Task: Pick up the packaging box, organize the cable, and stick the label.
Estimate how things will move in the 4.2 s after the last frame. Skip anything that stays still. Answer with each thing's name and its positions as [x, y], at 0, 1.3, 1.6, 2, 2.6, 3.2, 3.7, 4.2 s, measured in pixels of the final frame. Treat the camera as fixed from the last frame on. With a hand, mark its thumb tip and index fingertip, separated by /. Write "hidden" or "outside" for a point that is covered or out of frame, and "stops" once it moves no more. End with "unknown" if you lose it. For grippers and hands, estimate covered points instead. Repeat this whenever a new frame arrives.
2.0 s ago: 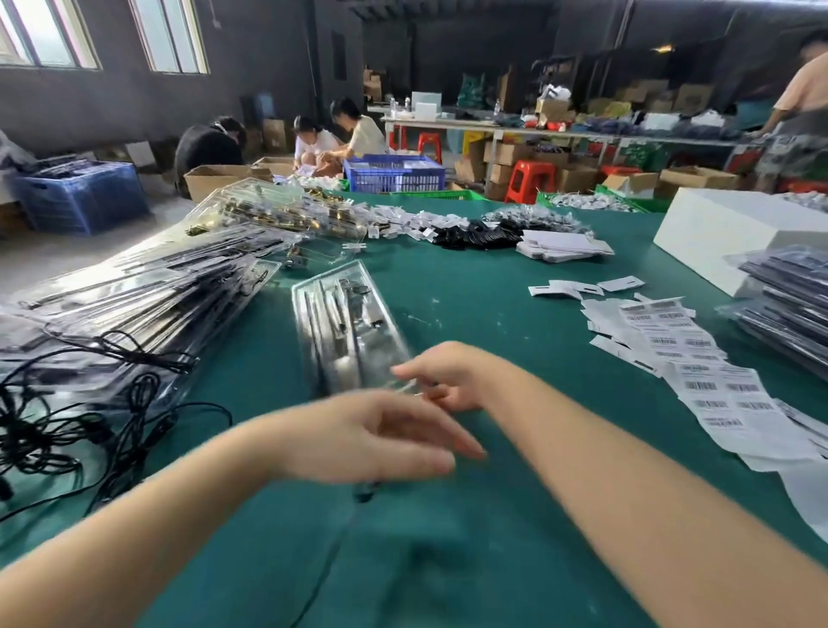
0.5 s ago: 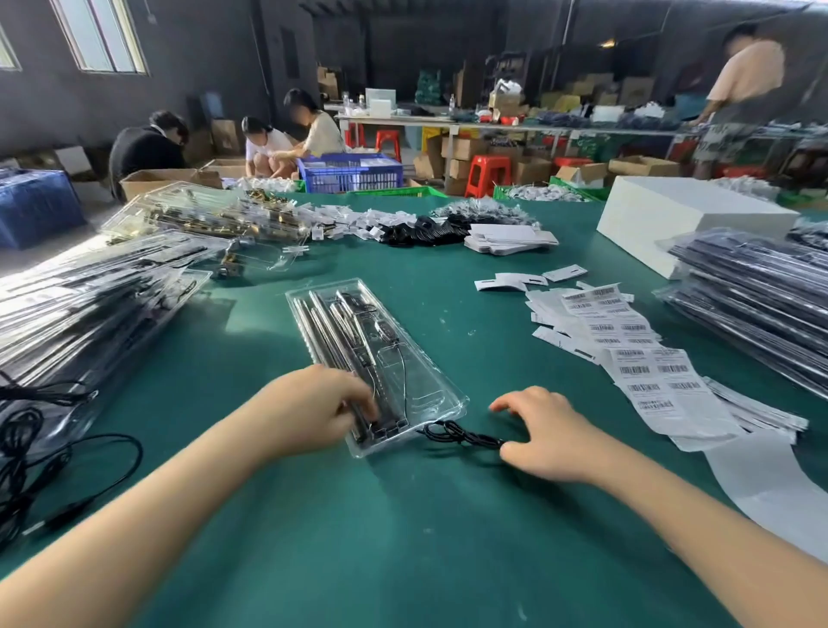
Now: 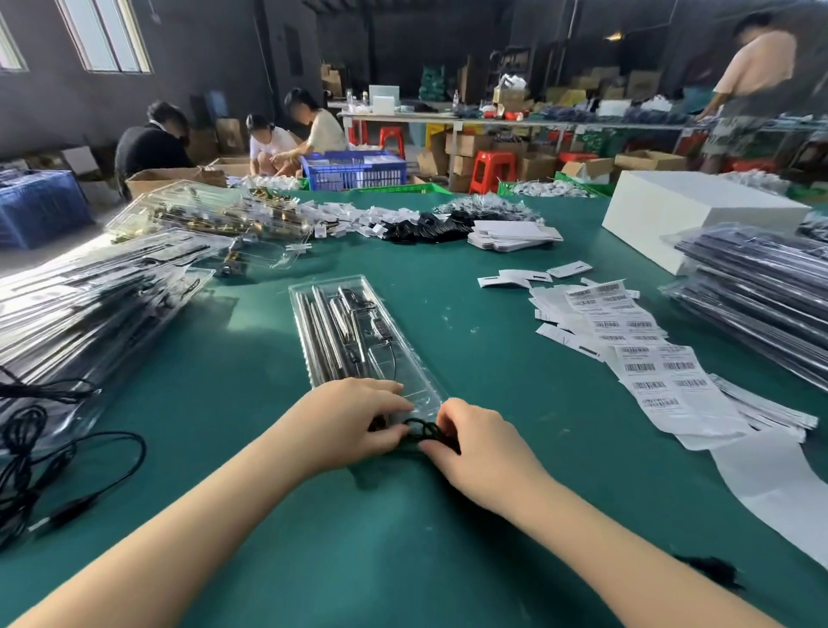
black USB cable: [431, 433] [438, 350] [434, 352] [426, 355] [458, 356] [449, 354] [464, 357] [503, 371]
left hand: [407, 424]/[417, 406] [445, 341]/[460, 343] [441, 340]/[457, 356] [429, 334]/[435, 350] [466, 352]/[473, 359] [454, 347]/[468, 370] [456, 325]/[466, 386] [445, 379]/[454, 358]
right hand: [417, 433]/[439, 427] [473, 346]/[464, 329] [446, 367]/[459, 357] [482, 396]/[483, 394] [474, 361]/[472, 336] [460, 366]/[457, 352] [452, 365]/[440, 360] [513, 346]/[499, 358]

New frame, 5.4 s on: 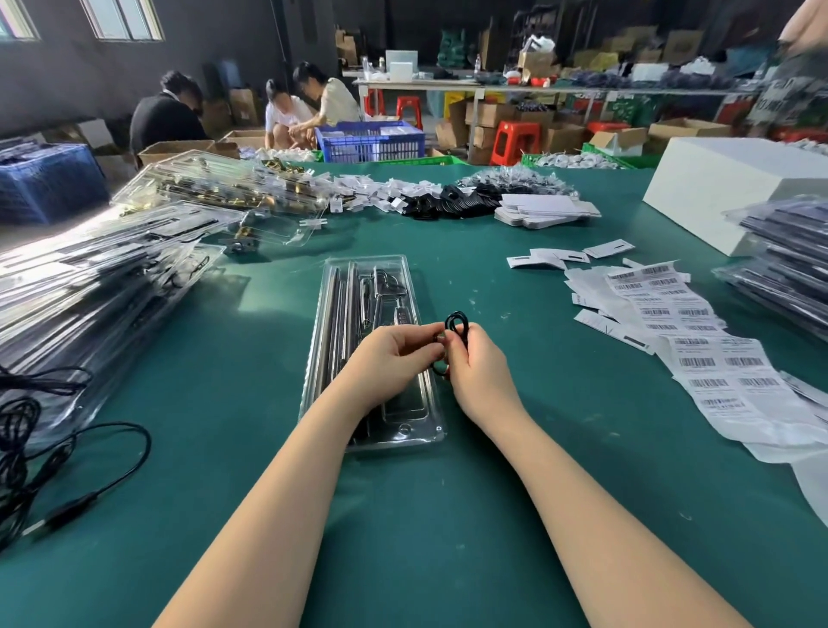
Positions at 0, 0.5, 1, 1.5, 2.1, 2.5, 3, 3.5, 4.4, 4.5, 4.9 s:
clear plastic blister package: [366, 337] [366, 337] [366, 337] [366, 337] [366, 337] [366, 337] [366, 337] [375, 347] [356, 349] [352, 350] [349, 353]
black USB cable: [452, 339] [455, 337] [477, 334] [473, 332] [459, 331] [465, 334] [469, 343] [470, 344] [458, 358] [456, 357] [433, 378]
left hand: [438, 349]/[451, 328] [444, 327]/[449, 320] [464, 342]/[486, 340] [461, 349]/[470, 363] [453, 338]/[468, 348] [452, 342]/[458, 357] [453, 350]/[435, 303] [456, 440]/[444, 408] [419, 397]/[412, 397] [415, 394]/[412, 398] [403, 388]/[402, 390]
right hand: [448, 329]/[442, 344] [454, 325]/[447, 344] [469, 316]/[471, 312] [461, 328]/[479, 301] [461, 324]/[453, 326] [458, 324]/[449, 343] [455, 331]/[447, 356] [464, 323]/[470, 360] [432, 339]/[456, 359] [431, 340]/[450, 356] [421, 346]/[450, 382]

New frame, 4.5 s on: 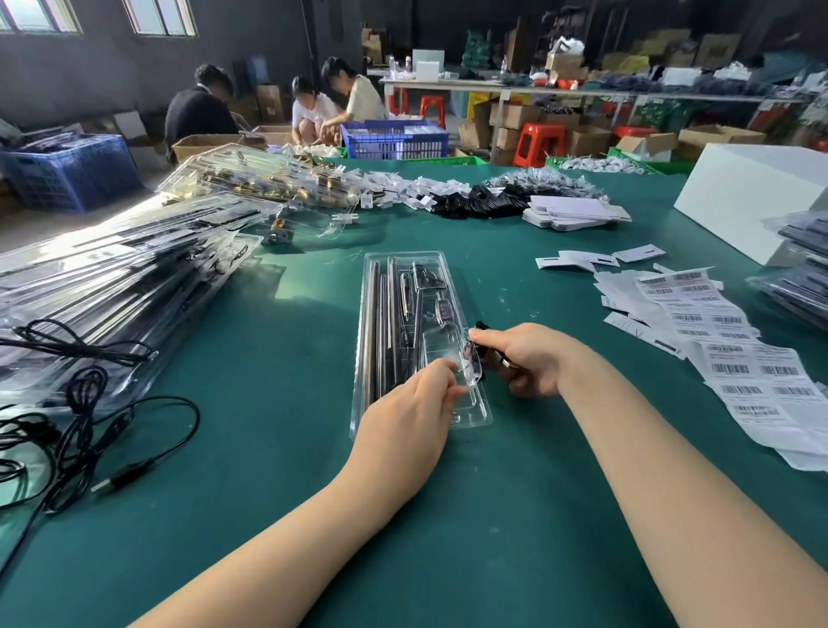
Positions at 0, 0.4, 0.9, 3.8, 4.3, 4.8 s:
black USB cable: [489, 352] [465, 371] hidden [448, 355] stops
small white instruction card: hidden hidden hidden hidden [498, 395] [491, 378]
right hand: [466, 335]/[485, 350] [456, 339]/[485, 375] [454, 368]/[452, 364] unknown

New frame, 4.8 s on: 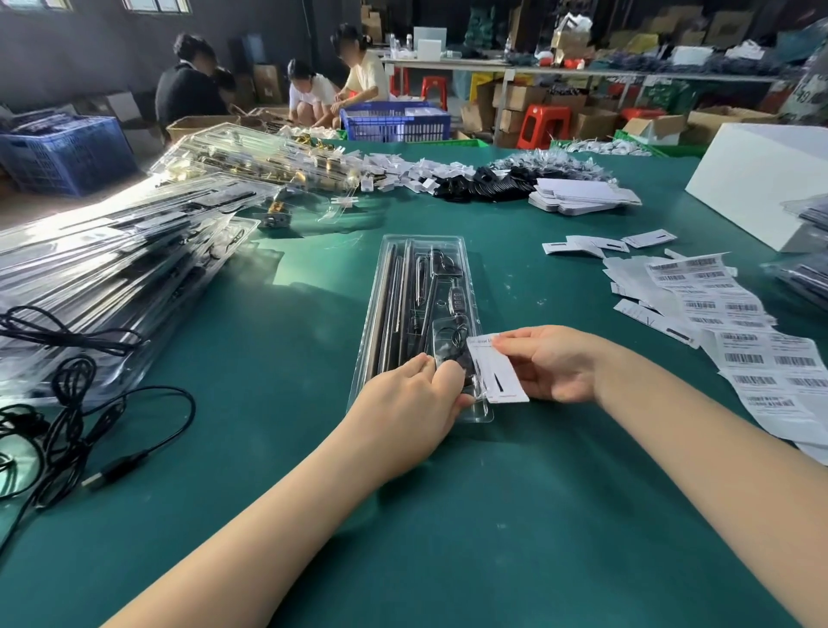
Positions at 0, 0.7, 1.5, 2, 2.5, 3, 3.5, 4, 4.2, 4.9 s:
clear plastic blister package: [422, 321] [422, 322] [423, 321] [423, 322] [421, 323] [418, 320] [446, 316] [420, 371] [423, 336] [426, 331]
small white instruction card: [495, 369] [485, 373] [470, 355] [456, 349] [453, 354] [453, 344] [497, 320] [525, 337] [510, 300] [534, 300]
left hand: [461, 380]/[435, 395] [462, 383]/[435, 397] [458, 378]/[434, 392] [460, 387]/[433, 400] [482, 427]/[469, 366] [458, 412]/[451, 374] [498, 419]/[510, 401] [534, 344]/[518, 288] [529, 308]/[514, 289] [546, 304]/[533, 277]
right hand: [486, 346]/[481, 347] [483, 355]/[474, 347] [478, 352]/[483, 330] [468, 360]/[471, 327] [499, 351]/[502, 338] [475, 372]/[462, 384] [511, 365]/[518, 363] [576, 359]/[568, 340] [582, 312]/[574, 295] [594, 304]/[599, 304]

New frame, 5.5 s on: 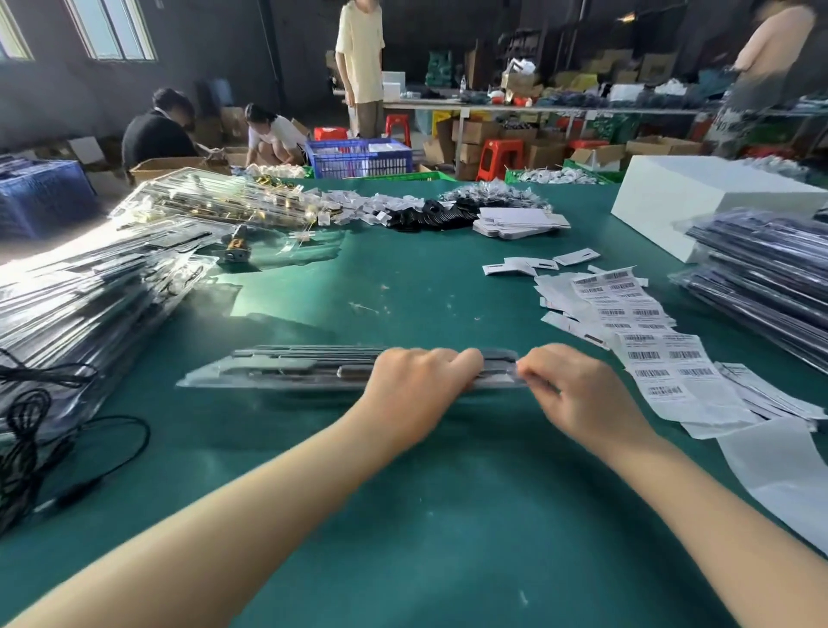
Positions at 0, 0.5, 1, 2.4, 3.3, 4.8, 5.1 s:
clear plastic blister package: [356, 368] [362, 365] [382, 347] [386, 347] [384, 342] [413, 390] [416, 387]
small white instruction card: hidden hidden [485, 345] [487, 331] [484, 320] [534, 394] [536, 394]
single barcode sticker: hidden hidden hidden hidden hidden [654, 392] [642, 375]
left hand: [437, 401]/[444, 386] [473, 364]/[476, 348] [457, 334]/[458, 324] [419, 330]/[424, 323] [408, 312]/[397, 312] [421, 408]/[433, 405] [438, 441]/[457, 421]
right hand: [529, 376]/[526, 377] [540, 369]/[527, 355] [548, 345]/[542, 341] [549, 326]/[544, 320] [543, 315]/[539, 311] [658, 396]/[718, 393] [682, 370]/[691, 368]

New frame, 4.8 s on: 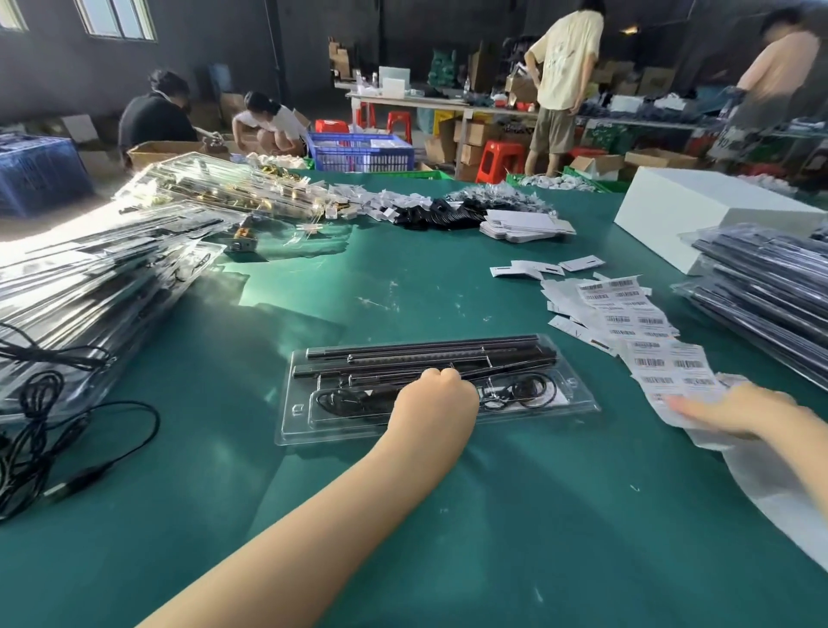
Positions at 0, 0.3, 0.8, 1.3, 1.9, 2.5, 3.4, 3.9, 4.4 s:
sheet of barcode labels: [647, 342] [646, 337] [525, 332] [568, 331] [568, 333] [574, 336] [582, 345] [576, 345] [658, 324]
single barcode sticker: [665, 398] [654, 381] [529, 365] [541, 372] [541, 363] [538, 344] [548, 358] [539, 383] [510, 343]
left hand: [436, 404]/[446, 402] [451, 438]/[470, 419] [496, 356]/[494, 345] [568, 368]/[565, 362] [550, 363]/[542, 352] [540, 359]/[534, 328] [542, 357]/[549, 360] [554, 367]/[550, 362] [492, 329]/[501, 340]
right hand: [665, 402]/[722, 401] [690, 378]/[699, 376] [559, 364]/[568, 353] [565, 360]/[566, 354] [559, 363]/[550, 350] [552, 370]/[554, 348] [538, 375]/[539, 366] [543, 374]/[539, 375] [642, 358]/[656, 363]

